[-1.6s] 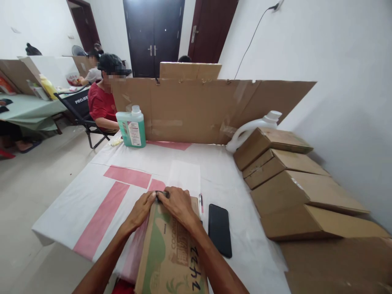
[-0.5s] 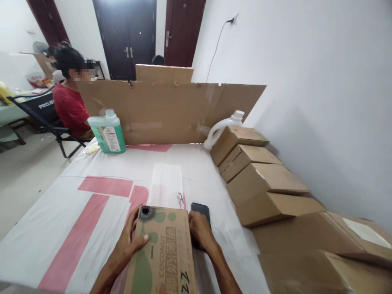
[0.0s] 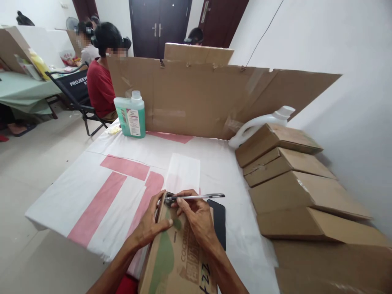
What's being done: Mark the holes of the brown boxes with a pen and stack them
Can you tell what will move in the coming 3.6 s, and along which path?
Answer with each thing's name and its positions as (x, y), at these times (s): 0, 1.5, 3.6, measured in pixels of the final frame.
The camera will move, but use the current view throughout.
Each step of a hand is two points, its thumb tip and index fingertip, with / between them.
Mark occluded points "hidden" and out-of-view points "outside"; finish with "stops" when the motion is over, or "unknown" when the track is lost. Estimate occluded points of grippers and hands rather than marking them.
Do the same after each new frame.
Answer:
brown box with green print: (178, 253) (170, 233) hidden
black smartphone: (219, 222) (213, 220) (180, 232)
left hand: (171, 220)/(164, 192) (168, 211)/(159, 188) unknown
right hand: (176, 198)/(176, 199) (207, 224)/(222, 222) (200, 224)/(173, 218)

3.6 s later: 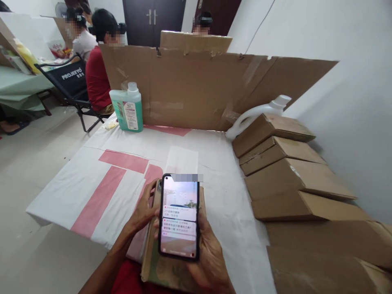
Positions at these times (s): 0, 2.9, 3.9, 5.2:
plain light brown box: (331, 276) (331, 276) (143, 181) (149, 187)
black smartphone: (179, 217) (206, 200) stops
right hand: (198, 208)/(172, 204) outside (171, 186)/(163, 179) (169, 189)/(161, 183)

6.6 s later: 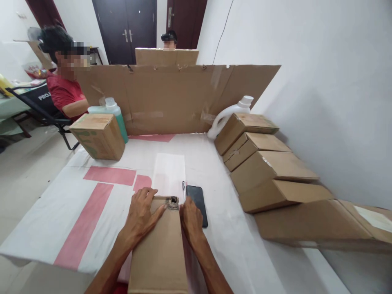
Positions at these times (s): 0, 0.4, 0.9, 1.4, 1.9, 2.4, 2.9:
pen: (184, 193) (189, 196) (191, 197) (197, 188) (180, 203) stops
black smartphone: (197, 204) (197, 204) (197, 204) (197, 204) (195, 203) (193, 199) (204, 218)
left hand: (163, 204)/(160, 193) (163, 209)/(159, 194) stops
right hand: (184, 206)/(182, 205) (187, 203)/(187, 208) (178, 196)/(178, 195) (187, 192)/(189, 199) (189, 206)/(199, 204) (190, 208)/(201, 204) (201, 218)/(204, 218)

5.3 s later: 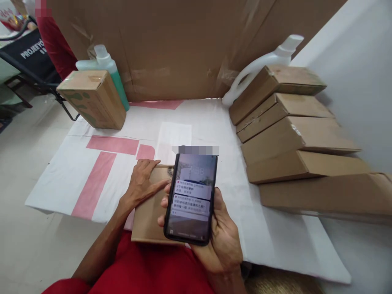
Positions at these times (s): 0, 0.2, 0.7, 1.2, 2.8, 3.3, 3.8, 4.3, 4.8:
plain light brown box: (152, 211) (155, 207) (160, 206) (160, 205) (83, 125) stops
narrow brown box with white label: (328, 196) (328, 196) (328, 196) (328, 196) (328, 196) (369, 207) (156, 169) (153, 172) (145, 150)
black smartphone: (191, 197) (200, 195) (211, 181) (211, 184) stops
left hand: (165, 177)/(163, 162) (167, 177)/(163, 162) (168, 179)/(161, 162) (134, 180)/(134, 167) (199, 196)/(192, 172) (313, 247)/(303, 190) (141, 176)/(142, 163) (120, 183)/(135, 158) (111, 134)/(132, 145)
right hand: (213, 185)/(180, 179) (223, 184)/(189, 178) (222, 173)/(210, 182) (213, 186)/(221, 181) (321, 223)/(328, 216) (345, 232)/(324, 213) (178, 181)/(174, 171) (179, 195)/(179, 166) (146, 174)/(161, 152)

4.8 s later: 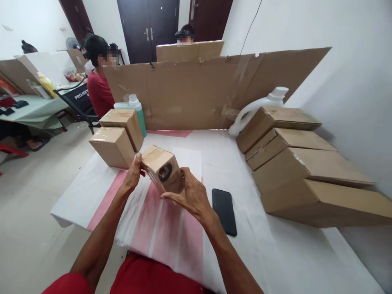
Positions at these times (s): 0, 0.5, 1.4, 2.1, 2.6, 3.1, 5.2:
narrow brown box with white label: (162, 169) (179, 233) (181, 233) (182, 235) (180, 234) (180, 234) hidden
pen: (195, 186) (195, 186) (220, 179) (208, 181) (199, 177) (193, 174) (193, 174)
black smartphone: (224, 212) (224, 212) (224, 212) (224, 212) (224, 212) (222, 207) (191, 220)
left hand: (138, 153)/(150, 164) (181, 184)/(178, 195) (185, 202)/(179, 181) (184, 201)/(179, 181) (183, 197)/(179, 181) (183, 197)/(179, 181) unknown
right hand: (162, 189)/(175, 171) (183, 204)/(190, 204) (218, 178)/(219, 183) (209, 184)/(205, 190) unknown

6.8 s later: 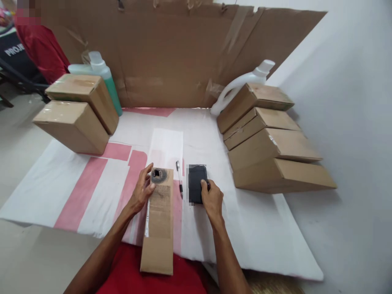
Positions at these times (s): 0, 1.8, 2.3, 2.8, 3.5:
narrow brown box with white label: (159, 220) (82, 161) stops
flat darker brown box: (282, 176) (282, 176) (281, 187) (140, 173) (151, 178)
left hand: (154, 183)/(152, 165) (176, 201)/(161, 175) (265, 210)/(251, 175) (134, 206)/(118, 180) (129, 163)/(126, 169)
right hand: (201, 178)/(200, 184) (307, 213)/(297, 198) (292, 205)/(286, 192) (165, 173)/(166, 162) (174, 172)/(171, 163)

